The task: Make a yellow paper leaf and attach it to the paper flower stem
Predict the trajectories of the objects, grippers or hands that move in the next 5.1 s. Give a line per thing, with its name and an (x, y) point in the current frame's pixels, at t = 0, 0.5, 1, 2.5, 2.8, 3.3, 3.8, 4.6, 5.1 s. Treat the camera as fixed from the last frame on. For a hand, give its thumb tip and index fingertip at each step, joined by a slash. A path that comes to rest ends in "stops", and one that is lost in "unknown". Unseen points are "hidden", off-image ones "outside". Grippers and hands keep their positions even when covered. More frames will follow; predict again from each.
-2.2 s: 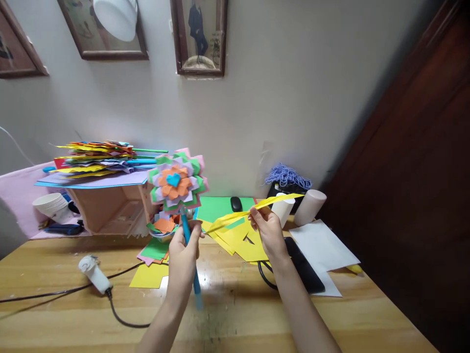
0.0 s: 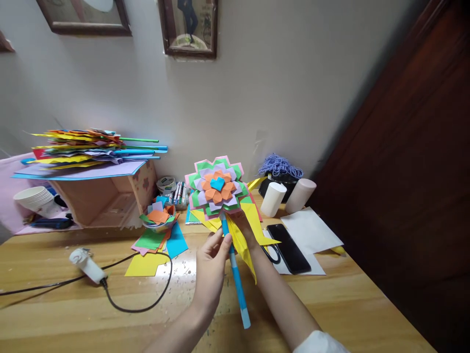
multicolored paper flower with blue stem: (218, 191) (223, 191) (224, 190) (209, 183) (214, 185) (215, 187) (220, 186) (217, 188) (204, 183)
folded yellow paper leaf: (234, 227) hidden hidden (217, 210) (215, 211) (215, 214) (206, 211) (206, 206) (233, 206)
left hand: (232, 236)/(228, 223) (235, 237)/(233, 229) (233, 236)/(233, 229) (213, 224)/(218, 223) (213, 225)/(215, 215) (213, 224)/(217, 223) (221, 227)/(225, 222) (219, 226)/(220, 222) (210, 224)/(213, 223)

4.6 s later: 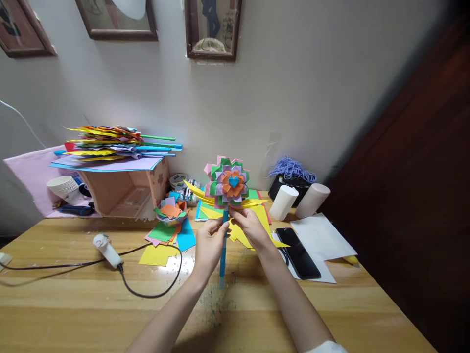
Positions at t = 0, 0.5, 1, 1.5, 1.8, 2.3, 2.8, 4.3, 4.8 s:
multicolored paper flower with blue stem: (230, 186) (219, 180) (177, 188) (196, 182) (205, 185) (220, 191) (216, 189) (198, 186) (230, 191)
folded yellow paper leaf: (219, 203) (245, 204) (214, 219) (217, 223) (221, 228) (226, 230) (232, 221) (247, 200) hidden
left hand: (231, 223)/(232, 220) (223, 220)/(225, 219) (210, 215)/(208, 217) (215, 218)/(209, 226) (219, 224)/(212, 232) (219, 238)/(215, 242) (222, 230)/(219, 242) (216, 216)/(221, 218) (232, 232)/(234, 235)
right hand: (229, 210)/(227, 213) (235, 205)/(234, 208) (218, 221)/(216, 219) (218, 233)/(219, 228) (220, 240)/(220, 233) (221, 254)/(217, 232) (226, 231)/(224, 227) (236, 212)/(236, 210) (230, 214)/(234, 217)

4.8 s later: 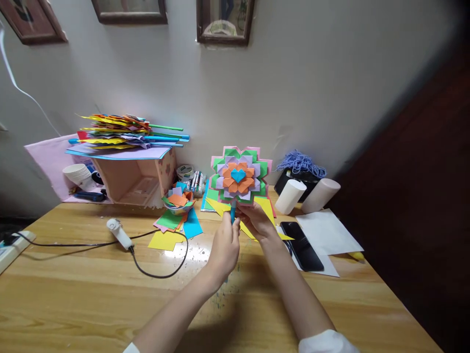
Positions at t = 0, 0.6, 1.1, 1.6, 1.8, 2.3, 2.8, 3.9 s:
multicolored paper flower with blue stem: (237, 181) (235, 180) (240, 181) (234, 180) (230, 180) (244, 184) (248, 186) (237, 181)
folded yellow paper leaf: hidden hidden hidden hidden (263, 174) (270, 196) (267, 202) (248, 209)
right hand: (237, 204)/(240, 207) (235, 205)/(234, 203) (235, 205)/(234, 196) (234, 204)/(238, 199) (234, 204)/(239, 200) (235, 207)/(237, 200) (238, 207)/(237, 201) (245, 206)/(241, 197)

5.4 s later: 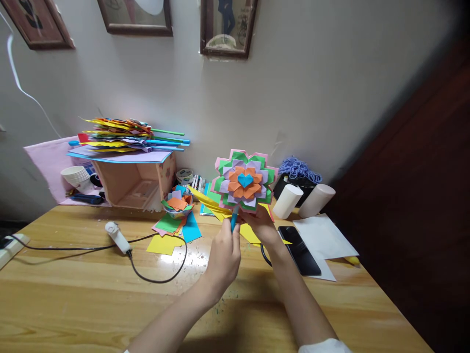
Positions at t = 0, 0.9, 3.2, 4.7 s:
multicolored paper flower with blue stem: (243, 186) (240, 187) (212, 227) (217, 212)
folded yellow paper leaf: (217, 207) (269, 196) (175, 245) (246, 191)
left hand: (236, 227)/(240, 228) (234, 228)/(238, 228) (221, 194)/(226, 199) (258, 182)/(241, 184)
right hand: (236, 208)/(233, 210) (238, 210)/(235, 208) (224, 259)/(214, 230) (223, 235)/(218, 226)

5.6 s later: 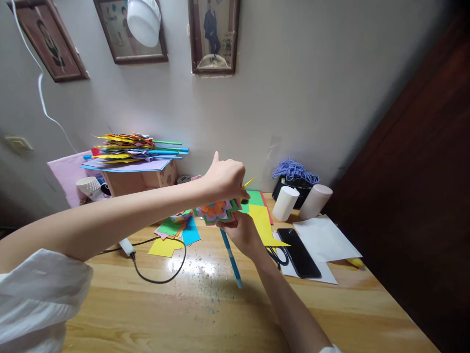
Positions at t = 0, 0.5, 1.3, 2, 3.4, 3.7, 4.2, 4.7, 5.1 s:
multicolored paper flower with blue stem: (218, 211) (217, 200) (212, 201) (173, 203) (52, 268) (72, 261) (76, 262) stops
folded yellow paper leaf: (247, 184) (245, 186) (238, 193) (232, 221) (223, 236) stops
white hot glue gun: (126, 246) (126, 246) (126, 246) (126, 246) (133, 240) (121, 262) (112, 270) stops
left hand: (251, 199)/(236, 190) (220, 150)/(217, 154) (218, 239)/(220, 243) (170, 247)/(178, 251) (63, 298)/(80, 298) (76, 292)/(90, 297) (79, 293)/(89, 304) stops
right hand: (218, 223)/(219, 224) (218, 221)/(217, 213) (210, 223)/(210, 220) (230, 216)/(228, 217) (134, 262)/(135, 256) (122, 277)/(128, 283) (118, 281)/(130, 294) (119, 281)/(133, 296) (123, 279)/(137, 294)

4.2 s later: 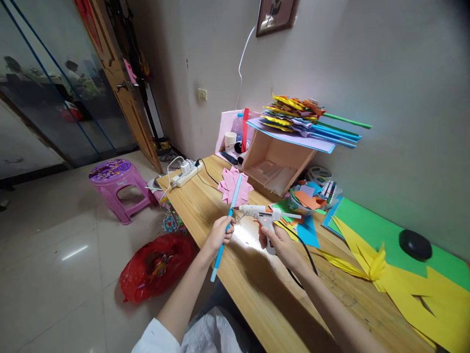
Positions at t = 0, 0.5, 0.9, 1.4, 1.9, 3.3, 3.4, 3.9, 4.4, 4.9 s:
multicolored paper flower with blue stem: (235, 190) (236, 191) (236, 192) (234, 192) (239, 195) (267, 182) (278, 181) (342, 190) (311, 191) (301, 194)
folded yellow paper leaf: (373, 270) (373, 270) (373, 270) (373, 270) (373, 270) (373, 270) (373, 270) (362, 257) (383, 248) (385, 239)
white hot glue gun: (264, 217) (265, 217) (266, 217) (266, 217) (268, 220) (266, 201) (265, 200) (260, 193) stops
left hand: (235, 213)/(234, 223) (235, 214)/(234, 223) (235, 215)/(234, 224) (233, 214)/(232, 223) (237, 217)/(237, 225) (263, 225)/(263, 231) (276, 225)/(275, 229) (342, 232)/(341, 238) (316, 225)/(317, 231) (316, 235)/(318, 241)
right hand: (262, 227)/(264, 243) (263, 227)/(266, 246) (264, 228)/(268, 247) (263, 227)/(266, 244) (266, 231)/(270, 249) (271, 205)/(269, 208) (299, 217)/(298, 224) (369, 258)/(369, 260) (387, 248)/(381, 242) (379, 240)/(374, 237)

